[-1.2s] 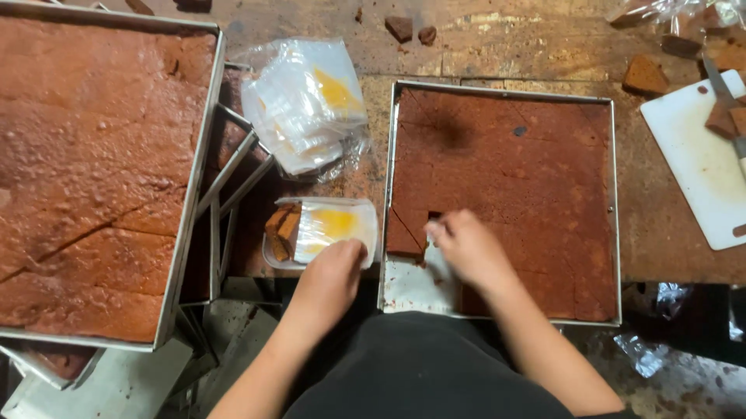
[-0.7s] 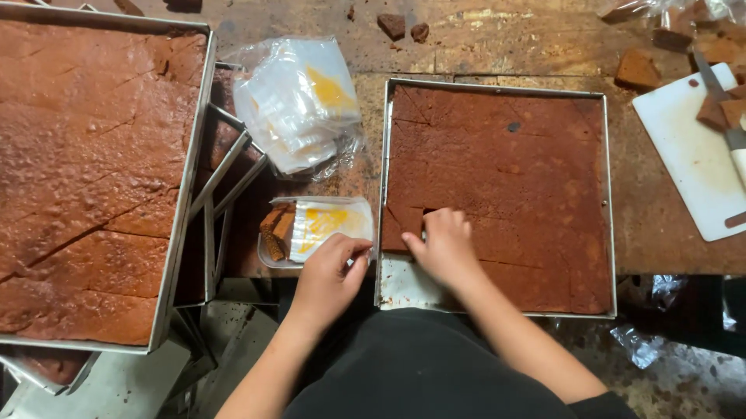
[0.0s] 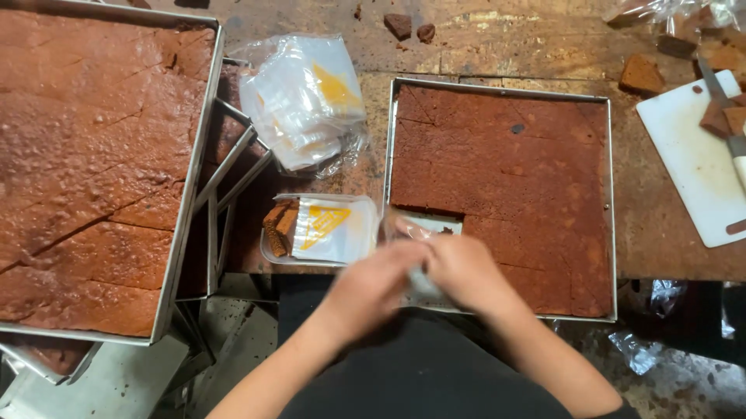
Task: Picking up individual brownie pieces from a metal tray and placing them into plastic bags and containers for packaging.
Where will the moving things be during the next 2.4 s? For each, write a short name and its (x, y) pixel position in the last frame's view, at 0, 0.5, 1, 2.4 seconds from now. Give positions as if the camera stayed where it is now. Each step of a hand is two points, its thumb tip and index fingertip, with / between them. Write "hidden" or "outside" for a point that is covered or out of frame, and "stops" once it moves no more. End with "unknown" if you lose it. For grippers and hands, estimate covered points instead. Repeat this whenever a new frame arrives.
triangular brownie piece: (402, 238) (404, 240) (398, 209) hidden
clear plastic bag with yellow print: (332, 229) (335, 220) (417, 216) hidden
left hand: (406, 269)/(419, 248) (346, 243)/(354, 231) (397, 257)/(413, 234) (350, 258)/(354, 247)
right hand: (434, 253)/(406, 207) (395, 255)/(390, 221) (431, 221)/(401, 200) (424, 175)/(448, 114)

